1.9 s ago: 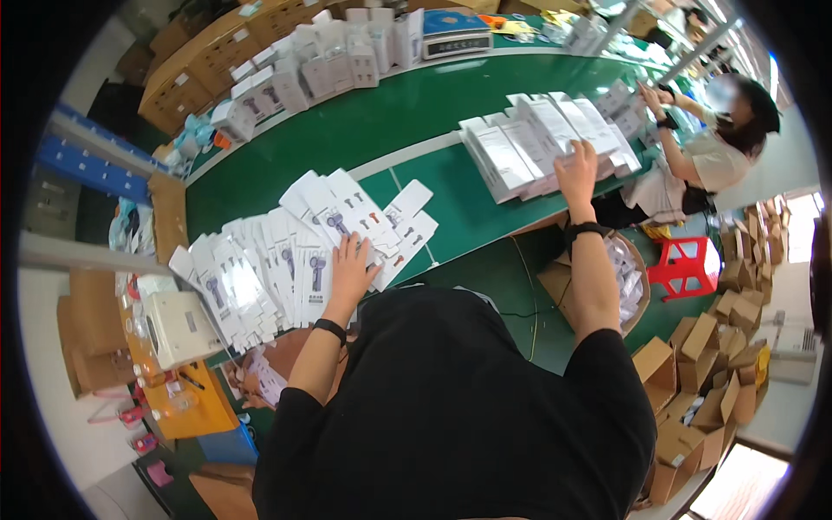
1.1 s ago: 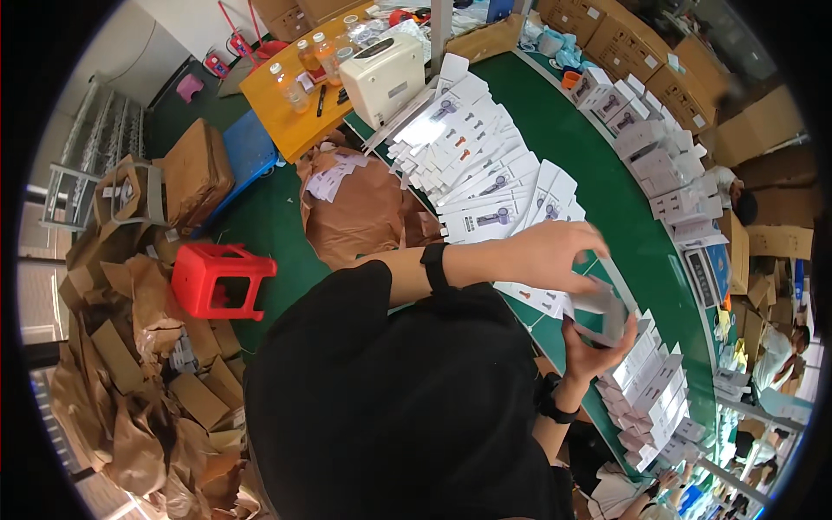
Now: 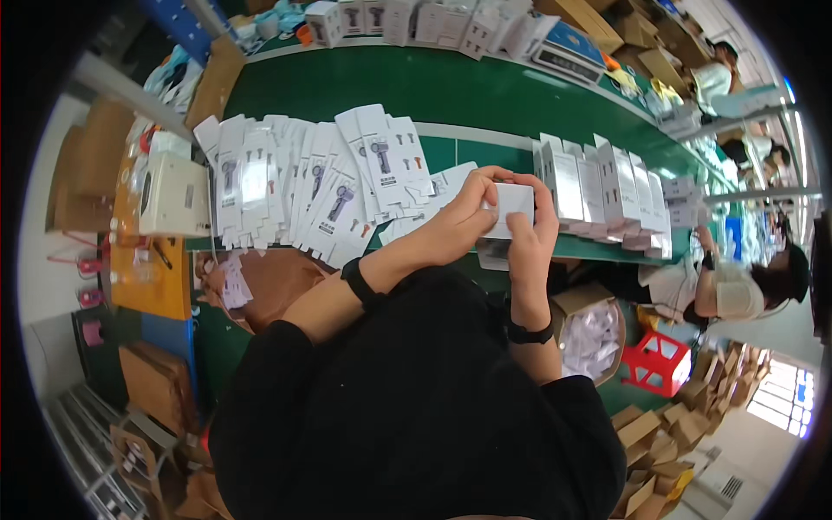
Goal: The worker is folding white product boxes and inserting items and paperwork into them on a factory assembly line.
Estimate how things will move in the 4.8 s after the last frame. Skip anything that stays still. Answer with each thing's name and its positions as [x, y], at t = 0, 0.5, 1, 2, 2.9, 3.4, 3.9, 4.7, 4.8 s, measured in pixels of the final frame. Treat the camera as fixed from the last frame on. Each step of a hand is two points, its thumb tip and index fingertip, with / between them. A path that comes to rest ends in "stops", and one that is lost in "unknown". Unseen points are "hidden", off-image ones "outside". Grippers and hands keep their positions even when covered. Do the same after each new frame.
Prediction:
white product box: [508, 213] [488, 182] [608, 182] stops
white product box: hidden hidden [394, 170] [491, 201] [517, 225] [508, 221] [585, 174] stops
white product box: hidden hidden hidden hidden [393, 162] [393, 162] [390, 162] [466, 182] [454, 173]
left hand: [494, 216]/[498, 203] [466, 232]/[483, 174] [375, 223]/[383, 203] [440, 223]/[465, 155] [508, 220]/[526, 196] [504, 241]/[508, 197] [402, 222]/[401, 181] [412, 192]/[418, 170] [418, 191]/[417, 163]
right hand: [515, 209]/[515, 175] [508, 220]/[540, 186] [530, 221]/[539, 215] [455, 222]/[495, 161] [530, 222]/[524, 194] [513, 219]/[519, 190] [561, 212]/[586, 197] [410, 213]/[463, 156] [410, 203]/[470, 145]

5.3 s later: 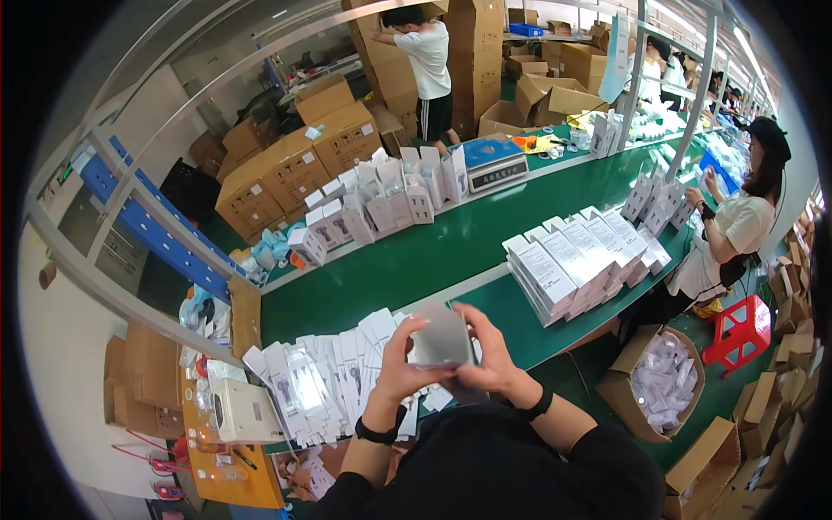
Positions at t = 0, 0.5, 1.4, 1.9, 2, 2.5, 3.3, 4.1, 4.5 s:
white product box: [441, 342] [481, 346] [507, 300] [521, 296] stops
white product box: [455, 355] [455, 355] [455, 355] [455, 355] [457, 360] [452, 379] [444, 353] [452, 347] [462, 357]
left hand: [440, 379]/[431, 323] [470, 344]/[473, 321] [444, 399]/[446, 367] [436, 413]/[446, 395] [440, 415]/[450, 398] [423, 352]/[428, 343] [436, 380]/[418, 332] [451, 337]/[453, 321] [454, 358]/[465, 340]
right hand: [451, 362]/[455, 314] [494, 337]/[485, 312] [513, 336]/[512, 312] [525, 332]/[526, 308] [525, 331]/[527, 308] [462, 411]/[443, 356] [450, 375]/[456, 318] [473, 341]/[464, 313] [479, 345]/[466, 320]

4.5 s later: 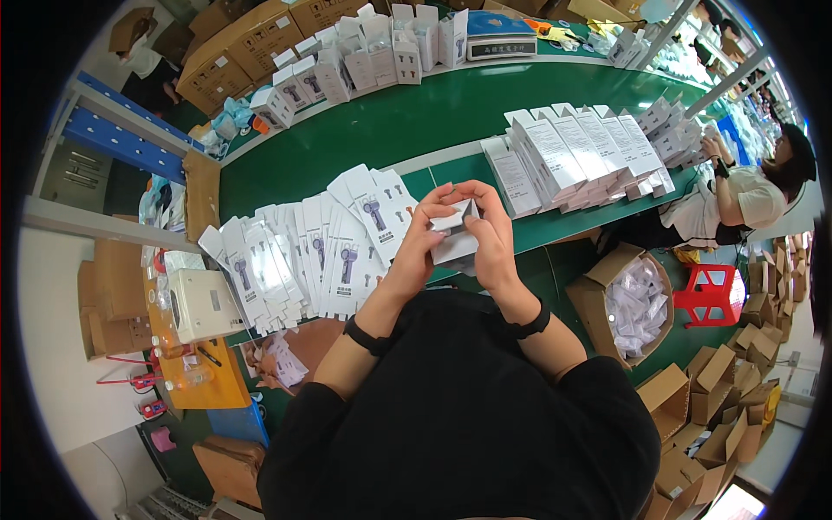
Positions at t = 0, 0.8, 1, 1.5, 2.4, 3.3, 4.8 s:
white product box: [454, 231] [452, 232] [460, 233] [468, 232] [461, 172] [502, 177] [502, 177]
white product box: [376, 208] [376, 208] [376, 208] [376, 208] [380, 202] [418, 218] [471, 217]
left hand: [437, 231]/[452, 212] [437, 230]/[447, 206] [441, 233]/[448, 215] [458, 239]/[457, 231] [415, 243]/[395, 206] [370, 228]/[378, 221] [458, 224]/[456, 217]
right hand: [471, 220]/[457, 187] [468, 219]/[458, 195] [474, 216]/[464, 191] [471, 228]/[464, 203] [464, 215]/[464, 188] [413, 257]/[423, 189] [472, 219]/[470, 186]

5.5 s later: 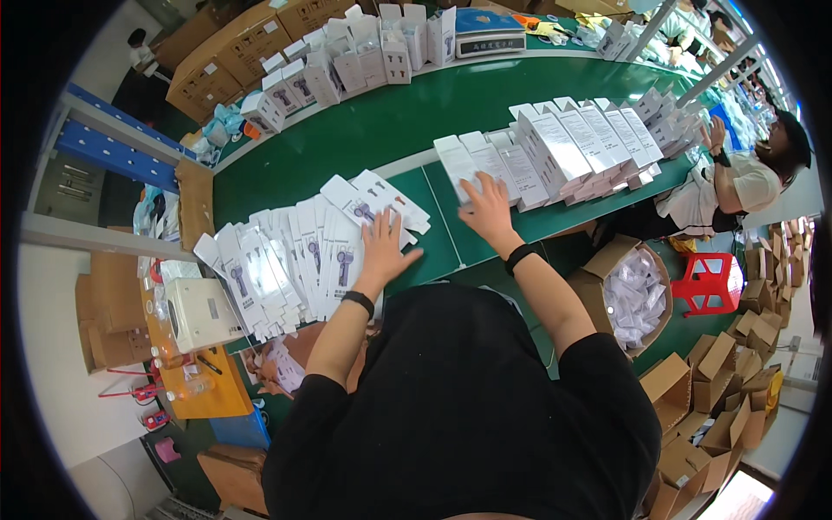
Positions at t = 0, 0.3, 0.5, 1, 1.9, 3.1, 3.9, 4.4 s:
white product box: [377, 208] [380, 218] [381, 226] [411, 227] [440, 216] [494, 171] [520, 163] [520, 163]
white product box: hidden hidden hidden hidden [356, 262] [356, 262] [348, 246] [332, 222]
left hand: [413, 248]/[396, 215] [407, 263]/[401, 240] [402, 271]/[407, 250] [400, 245]/[386, 198] [427, 209]/[427, 173] [375, 280]/[370, 244] [352, 307]/[350, 278] [332, 238]/[335, 225]
right hand: [463, 209]/[464, 180] [471, 226]/[474, 197] [469, 236]/[473, 203] [400, 264]/[417, 180] [459, 208]/[447, 172] [497, 207]/[510, 186] [461, 223]/[466, 198] [369, 284]/[338, 209]

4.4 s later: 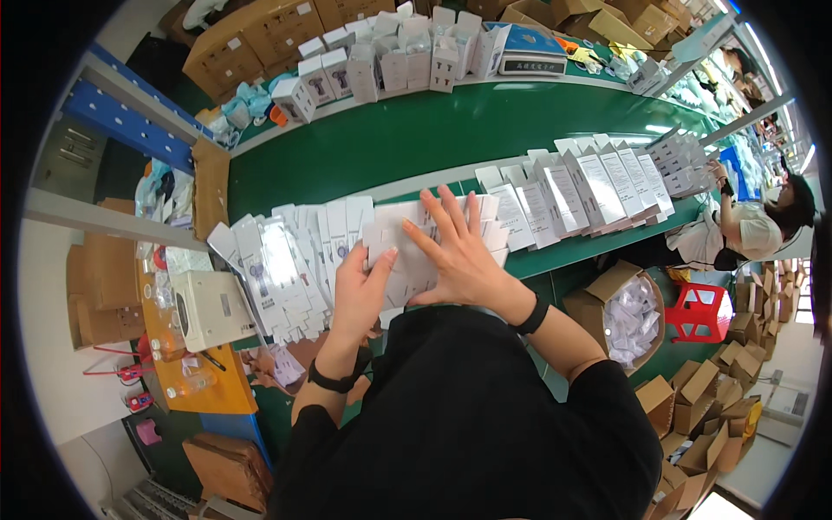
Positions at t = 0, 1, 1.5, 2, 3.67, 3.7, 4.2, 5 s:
white product box: [422, 247] [384, 262] [424, 241] [451, 256] [541, 200] stops
white product box: hidden hidden hidden [348, 272] [381, 264] [384, 264] [402, 273] [391, 277]
left hand: [390, 251]/[392, 236] [379, 269]/[372, 246] [419, 281]/[405, 214] [429, 256]/[439, 226] [373, 291]/[339, 265] [375, 293]/[343, 265] [379, 305]/[381, 280] [369, 292]/[383, 286]
right hand: [418, 300]/[402, 223] [406, 285]/[383, 236] [432, 271]/[436, 210] [457, 252]/[449, 221] [471, 255]/[475, 229] [448, 266]/[448, 240] [409, 307]/[387, 260] [413, 310]/[394, 256]

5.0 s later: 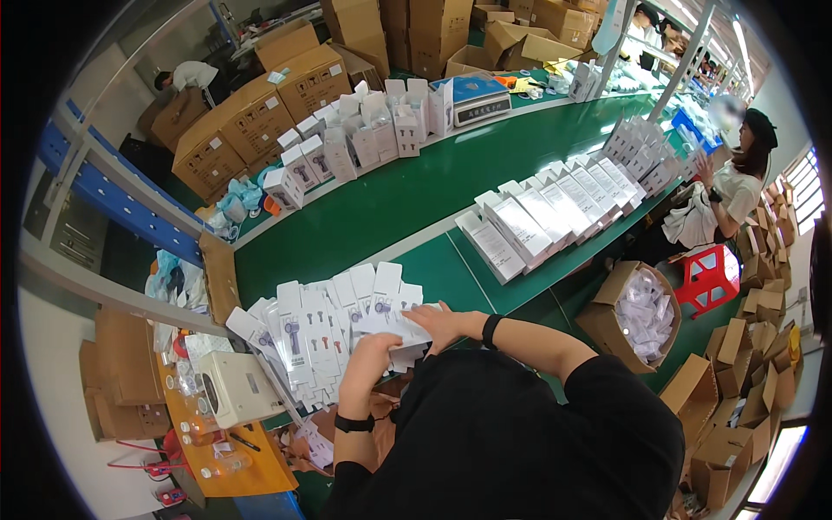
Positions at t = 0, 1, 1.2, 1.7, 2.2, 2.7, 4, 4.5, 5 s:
white product box: [403, 331] [383, 328] [381, 315] [403, 309] [396, 312] [414, 293] [428, 305] [493, 244] [495, 239]
white product box: hidden hidden hidden hidden hidden hidden [383, 319] [383, 319] [400, 316]
left hand: [386, 350]/[397, 341] [374, 357]/[361, 350] [361, 350]/[348, 337] [378, 336]/[377, 334] [380, 353]/[349, 290] [408, 295]/[392, 261] [429, 328]/[400, 287] [385, 366]/[389, 340] [392, 366]/[398, 343]
right hand: [431, 360]/[401, 315] [417, 351]/[396, 303] [419, 343]/[396, 291] [436, 333]/[412, 288] [432, 339]/[420, 287] [423, 282]/[412, 254] [420, 326]/[427, 265] [505, 275]/[509, 254] [453, 334]/[454, 329]

